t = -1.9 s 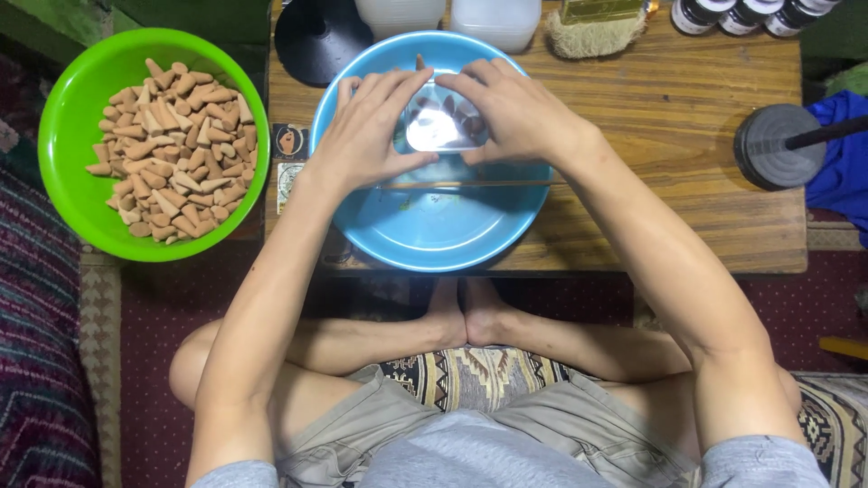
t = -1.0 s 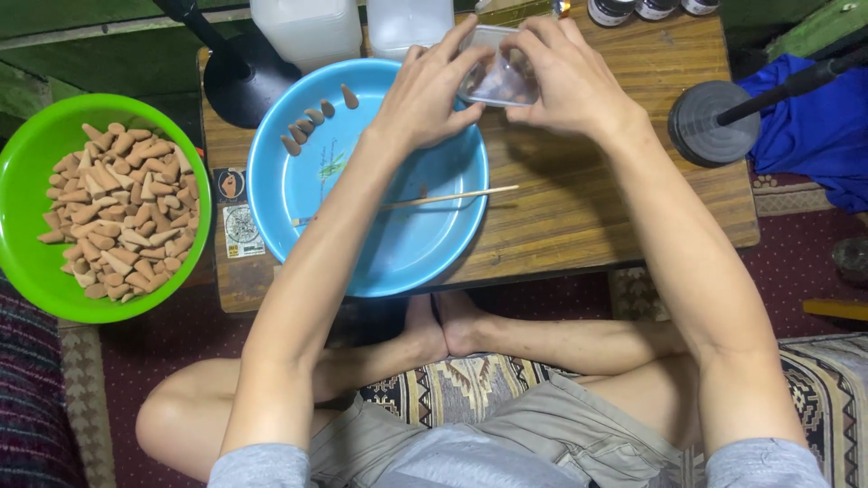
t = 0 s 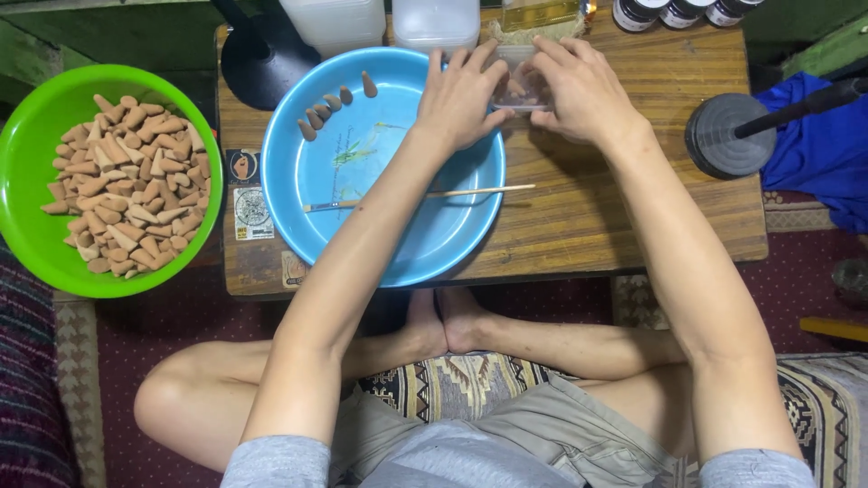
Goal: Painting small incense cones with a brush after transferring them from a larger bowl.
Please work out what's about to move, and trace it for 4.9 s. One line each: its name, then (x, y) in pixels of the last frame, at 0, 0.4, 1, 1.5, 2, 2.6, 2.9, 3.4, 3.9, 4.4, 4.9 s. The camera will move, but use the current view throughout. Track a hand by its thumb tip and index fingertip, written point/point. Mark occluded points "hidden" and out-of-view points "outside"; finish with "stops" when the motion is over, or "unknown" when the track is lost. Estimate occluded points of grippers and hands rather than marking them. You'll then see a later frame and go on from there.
small clear lidded plastic box of cones: (523, 80) (521, 76) (541, 77) (576, 80) (591, 78) (609, 79) (614, 78) (618, 71) (628, 73) stops
long thin wooden paintbrush: (426, 197) (426, 197) (426, 197) (426, 197) (426, 197) (426, 197) (426, 197) (426, 197) (426, 197) (401, 200) (380, 214)
left hand: (511, 111)/(501, 74) (502, 113)/(501, 73) (516, 112)/(518, 73) (548, 119)/(549, 84) (561, 129)/(570, 88) (579, 131)/(589, 94) (585, 135)/(597, 97) (522, 125)/(542, 124) (362, 224)/(362, 216) (321, 237)/(318, 219) (343, 204)/(339, 202)
right hand: (535, 120)/(528, 71) (534, 118)/(529, 72) (553, 116)/(557, 61) (591, 117)/(587, 70) (607, 115)/(605, 66) (618, 117)/(617, 42) (628, 115)/(626, 56) (621, 104)/(610, 44) (515, 116)/(514, 104) (430, 209)/(417, 194) (411, 223)/(388, 197)

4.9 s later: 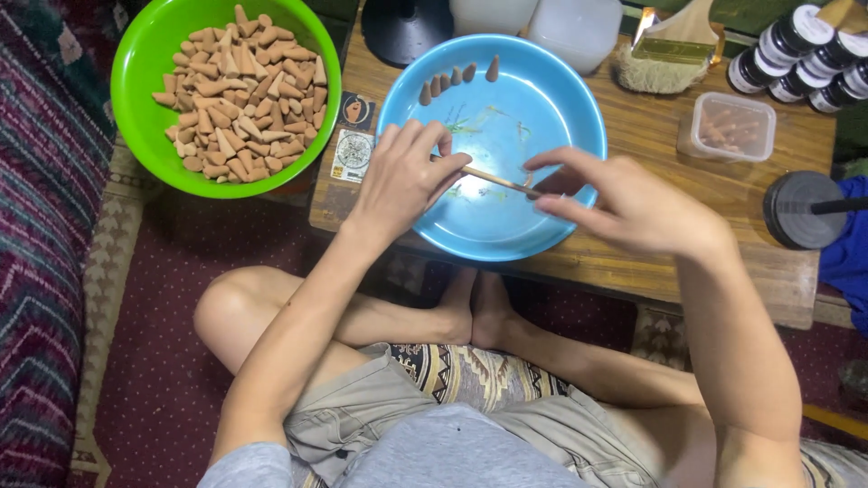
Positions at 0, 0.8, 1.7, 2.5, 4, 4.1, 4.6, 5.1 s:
long thin wooden paintbrush: (509, 184) (601, 165) (522, 112) (456, 111) (645, 188) (652, 193) (657, 200) (653, 201)
left hand: (468, 167)/(462, 165) (493, 182)/(493, 172) (240, 138)/(235, 125) (237, 112)/(221, 115) (484, 161)/(490, 134) (485, 161)/(492, 135) (478, 158)/(484, 130) (474, 159)/(477, 133)
right hand: (549, 198)/(528, 170) (541, 170)/(533, 163) (496, 113)/(495, 108) (422, 117)/(416, 116) (609, 171)/(606, 170) (607, 173)/(605, 172) (601, 178)/(600, 177) (594, 178)/(593, 177)

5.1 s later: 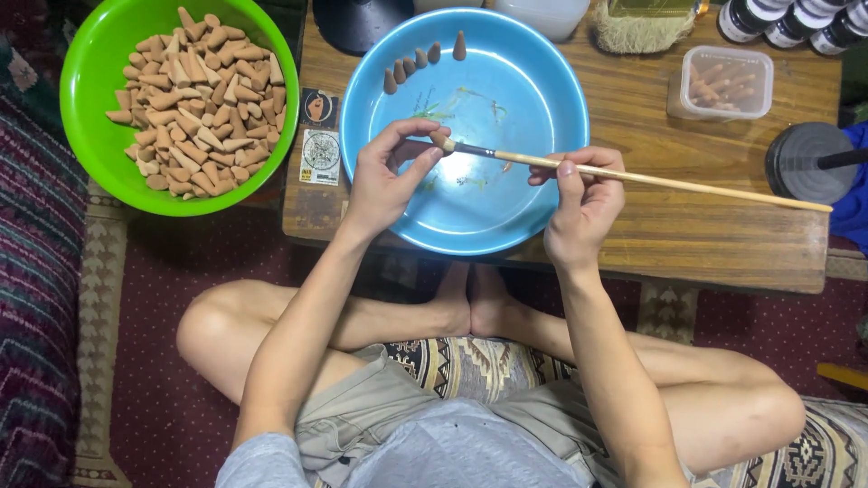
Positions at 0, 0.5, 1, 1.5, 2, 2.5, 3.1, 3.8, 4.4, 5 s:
long thin wooden paintbrush: (635, 178) (632, 169) (647, 154) (644, 158) (644, 159) (631, 161) (628, 163) (622, 173) (629, 173) (634, 169)
left hand: (440, 149)/(440, 121) (436, 154)/(435, 129) (430, 150)/(431, 124) (430, 150)/(431, 126) (429, 148)/(432, 124) (428, 149)/(437, 125) (431, 150)/(433, 132) (419, 146)/(422, 125) stops
right hand: (570, 157)/(570, 157) (562, 150)/(565, 151) (552, 137)/(557, 139) (539, 141)/(545, 142) (534, 143)/(542, 144) (533, 143)/(541, 145) (531, 145)/(537, 147) (544, 150)/(551, 153) stops

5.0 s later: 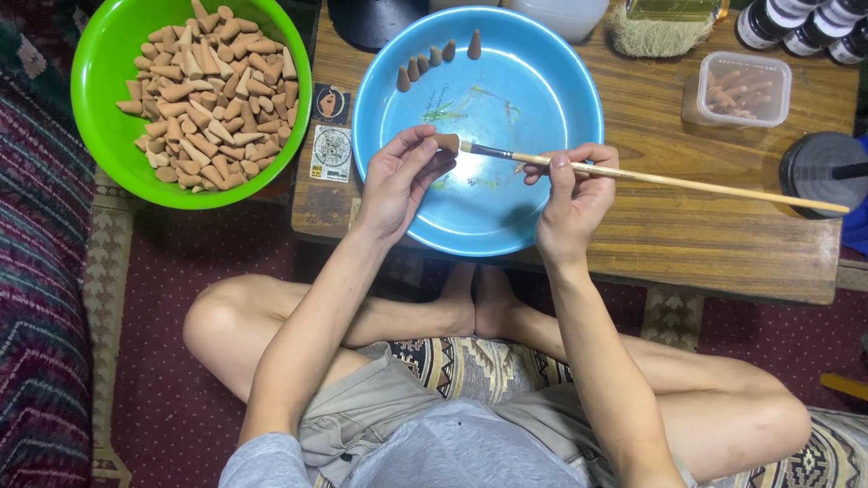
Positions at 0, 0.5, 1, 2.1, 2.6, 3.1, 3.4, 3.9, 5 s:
left hand: (432, 146)/(435, 132) (434, 149)/(437, 138) (447, 155)/(444, 123) stops

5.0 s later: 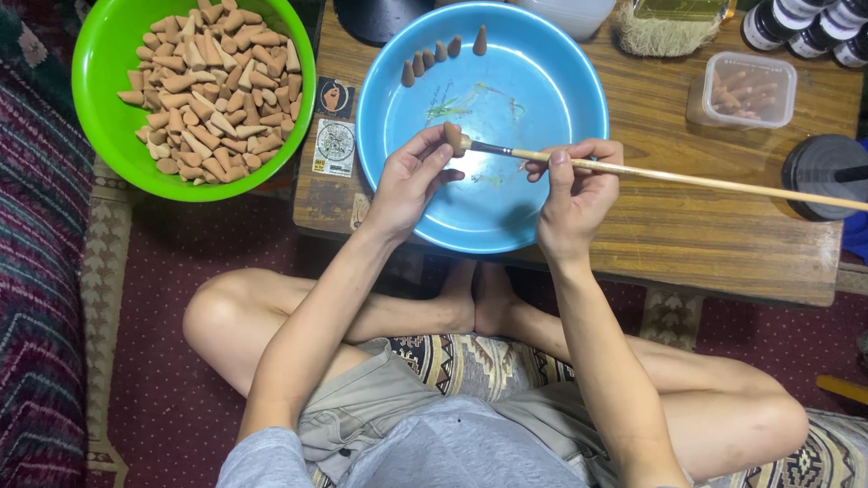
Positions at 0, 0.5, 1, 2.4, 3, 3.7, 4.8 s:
long thin wooden paintbrush: (667, 176) (653, 189) (680, 165) (638, 126) (588, 115) (487, 108) (636, 180)
small brown incense cone: (453, 138) (448, 136) (462, 87) hidden (501, 49) stops
left hand: (447, 149)/(456, 126) (440, 144)/(444, 116) (466, 96)/(456, 74) (515, 50)/(513, 31) (348, 111)/(330, 125) (253, 133)/(241, 120) (454, 138)/(455, 110)
right hand: (562, 147)/(571, 152) (552, 158)/(562, 161) (546, 149)/(555, 149) (559, 122)/(559, 122) (526, 109)/(525, 111) (426, 115)/(428, 116) (573, 152)/(572, 152)

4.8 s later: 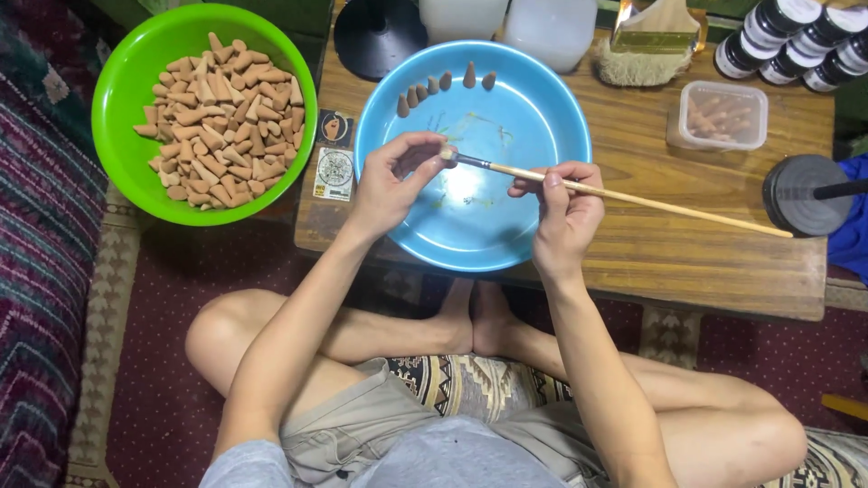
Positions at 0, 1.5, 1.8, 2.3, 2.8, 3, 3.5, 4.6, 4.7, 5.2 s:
long thin wooden paintbrush: (616, 195) (643, 188) (642, 196) (634, 190) (616, 191) (595, 189) (617, 192) (626, 195) (622, 193) (617, 203)
left hand: (444, 159)/(444, 134) (452, 163)/(452, 141) (451, 160)/(452, 138) (446, 162)/(449, 134) (440, 155)/(439, 129) (439, 155)/(437, 145) (438, 159)/(434, 146) (439, 160)/(433, 150) (440, 159)/(430, 148) (439, 157)/(438, 132)
right hand: (555, 171)/(555, 171) (573, 162)/(572, 163) (561, 169)/(563, 171) (561, 162)/(562, 164) (578, 171)/(569, 170) (573, 173)/(558, 175) (580, 167)/(568, 173) (579, 166)/(567, 175) (582, 165)/(569, 174) (561, 174)/(555, 171)

